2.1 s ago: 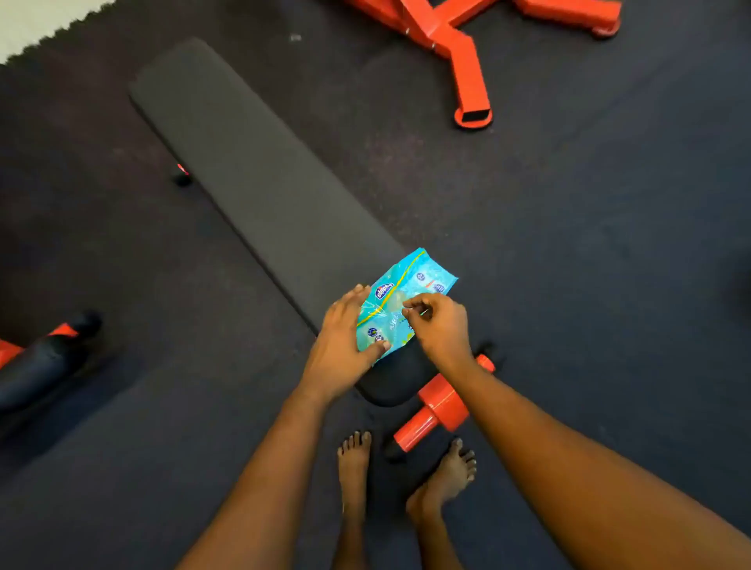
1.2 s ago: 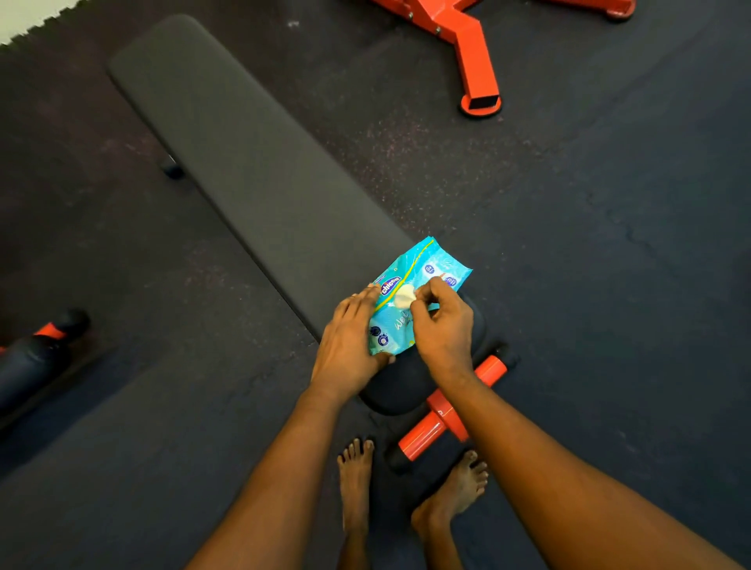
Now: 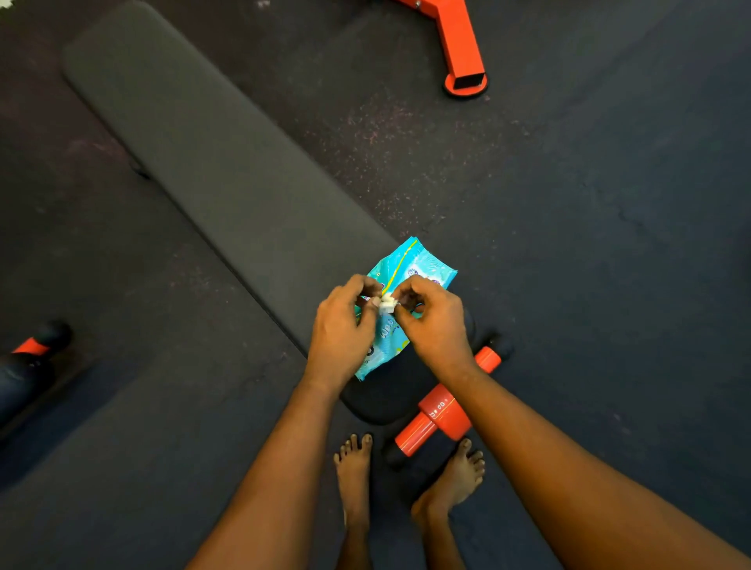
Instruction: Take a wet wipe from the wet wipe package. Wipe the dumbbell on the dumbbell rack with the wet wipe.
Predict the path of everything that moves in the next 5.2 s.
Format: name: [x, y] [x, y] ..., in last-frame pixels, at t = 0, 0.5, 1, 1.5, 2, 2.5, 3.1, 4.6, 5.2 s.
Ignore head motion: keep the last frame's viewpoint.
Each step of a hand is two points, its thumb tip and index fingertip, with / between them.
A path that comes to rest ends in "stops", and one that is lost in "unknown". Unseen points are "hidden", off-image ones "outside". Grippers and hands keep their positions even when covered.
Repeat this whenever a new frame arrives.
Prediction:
white wet wipe: [384, 303] [386, 300] [372, 282] [389, 299] hidden hidden hidden hidden hidden
left hand: [375, 301]/[381, 296] [374, 297]/[373, 300] [344, 271]/[347, 275] [363, 268]/[363, 256] unknown

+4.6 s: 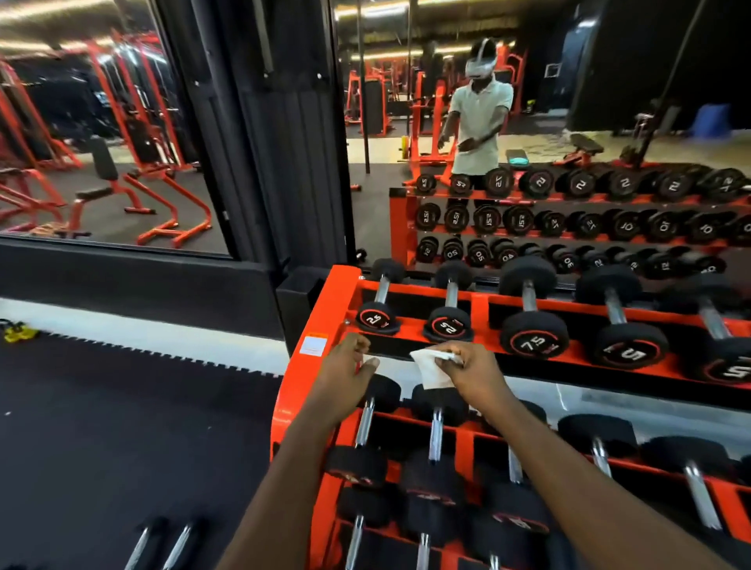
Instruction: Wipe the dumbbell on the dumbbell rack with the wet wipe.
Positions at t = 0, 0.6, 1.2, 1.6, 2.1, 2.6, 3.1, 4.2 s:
white wet wipe: [433, 367] [401, 300] [378, 298] [374, 298] [380, 295] [391, 305] [389, 301] [379, 289]
left hand: [375, 362]/[369, 350] [390, 323]/[361, 304] [393, 312]/[369, 310] stops
right hand: [440, 363]/[424, 354] [411, 300]/[397, 293] [391, 298]/[372, 302] [389, 297]/[366, 302] [394, 299]/[374, 295] [391, 310]/[388, 314] [389, 307]/[383, 308] [393, 293]/[373, 289]

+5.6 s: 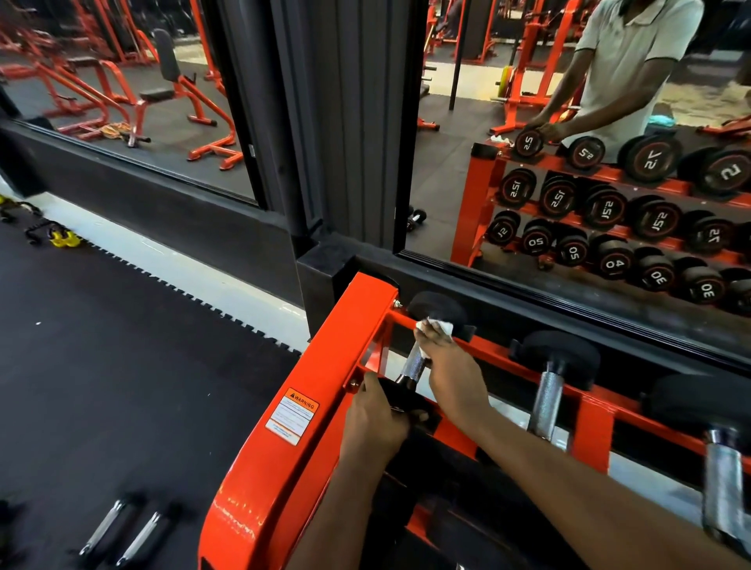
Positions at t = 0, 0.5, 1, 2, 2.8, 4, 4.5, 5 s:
white wet wipe: [433, 329] [433, 330] [438, 359] [483, 400] hidden [563, 431] [560, 423] [566, 413]
left hand: [416, 410]/[384, 382] [415, 413]/[385, 383] [427, 412]/[386, 386] [431, 409]/[367, 365] [599, 497]/[520, 458] [588, 494]/[512, 448] [607, 502]/[515, 450] [585, 490]/[510, 445]
right hand: [444, 361]/[420, 323] [438, 349]/[434, 335] [431, 365]/[421, 359] [504, 405]/[488, 399] [550, 437]/[531, 442] [555, 445]/[557, 451] [556, 432]/[555, 437] [564, 415]/[555, 419]

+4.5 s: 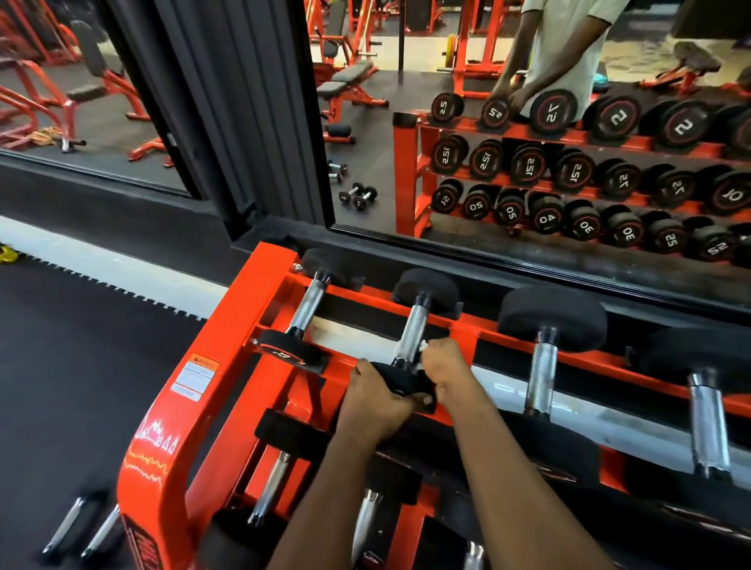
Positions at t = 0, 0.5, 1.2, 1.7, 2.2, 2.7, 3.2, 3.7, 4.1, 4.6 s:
white wet wipe: [424, 347] [430, 338] [421, 339] [396, 341] [413, 302] [425, 305] [425, 314] [411, 328] [456, 361] [592, 413]
left hand: [438, 399]/[381, 373] [430, 395]/[378, 370] [431, 395]/[377, 370] [430, 396]/[378, 371] [434, 396]/[378, 371] [433, 396]/[379, 373] [431, 396]/[378, 373] [431, 397]/[377, 373] [434, 399]/[371, 370] [567, 455]/[502, 403]
right hand: [424, 356]/[417, 359] [429, 340]/[420, 344] [439, 349]/[414, 328] [411, 358]/[386, 362] [426, 327]/[400, 319] [437, 330]/[414, 296] [428, 313]/[413, 315] [424, 335]/[408, 329] [466, 366]/[455, 355] [603, 403]/[595, 401]

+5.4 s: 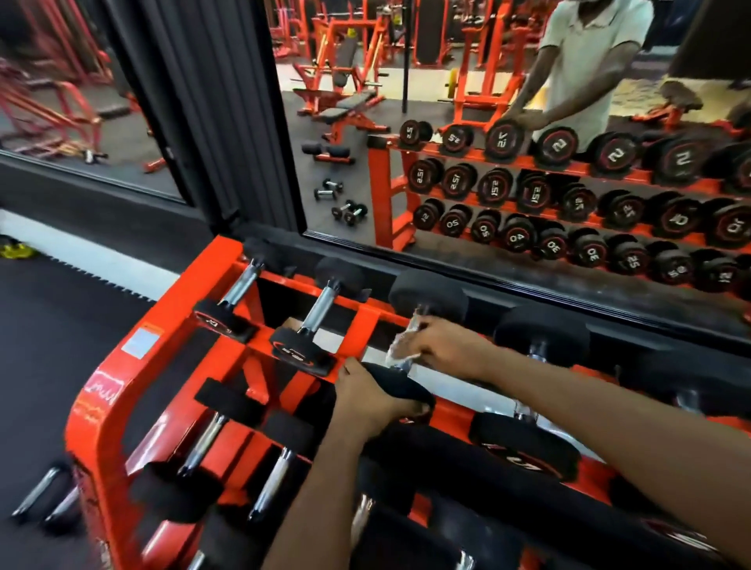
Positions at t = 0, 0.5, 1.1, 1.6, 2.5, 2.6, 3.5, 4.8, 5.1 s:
white wet wipe: [401, 349] [391, 347] [397, 354] [409, 318] [430, 341] [430, 329] [422, 356] [397, 351] [483, 384]
left hand: [426, 409]/[366, 366] [429, 409]/[367, 368] [427, 410]/[368, 366] [428, 407]/[367, 365] [426, 406]/[365, 363] [425, 406]/[366, 363] [426, 408]/[367, 364] [426, 409]/[363, 365] [424, 401]/[358, 352]
right hand: [415, 350]/[393, 351] [412, 366]/[385, 372] [419, 362]/[389, 365] [422, 334]/[398, 320] [430, 341]/[426, 335] [425, 331]/[418, 324] [417, 362]/[402, 366] [420, 354]/[393, 353] [497, 368]/[496, 365]

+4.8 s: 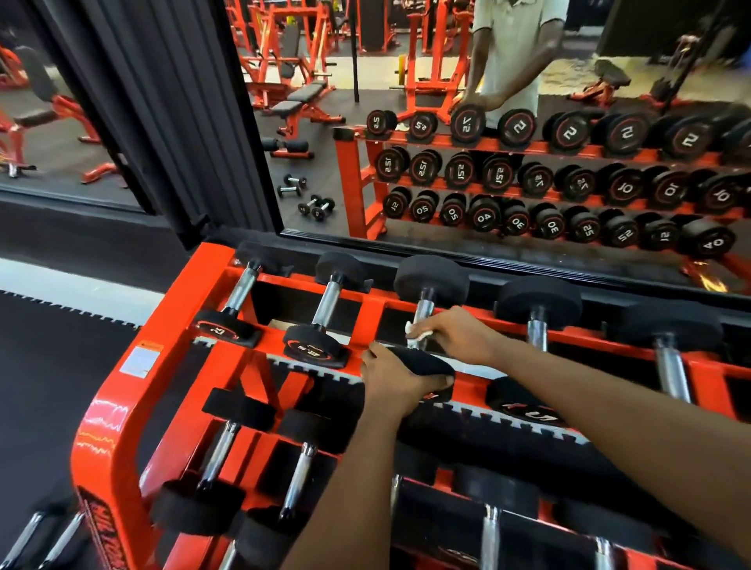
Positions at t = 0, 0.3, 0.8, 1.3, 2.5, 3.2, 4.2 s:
white wet wipe: [415, 333] [504, 351] [605, 374] [551, 372] [534, 359] [531, 347] [548, 340]
left hand: [455, 381]/[385, 350] [451, 375]/[380, 338] [605, 405]/[501, 373] [609, 421]/[504, 378] [604, 420]/[504, 375] [606, 419]/[509, 375] [606, 420]/[502, 375]
right hand: [437, 333]/[412, 335] [516, 335]/[514, 332] [609, 350]/[618, 349] [547, 377]/[541, 378] [569, 366]/[531, 369] [542, 343]/[520, 350] [559, 346]/[546, 327]

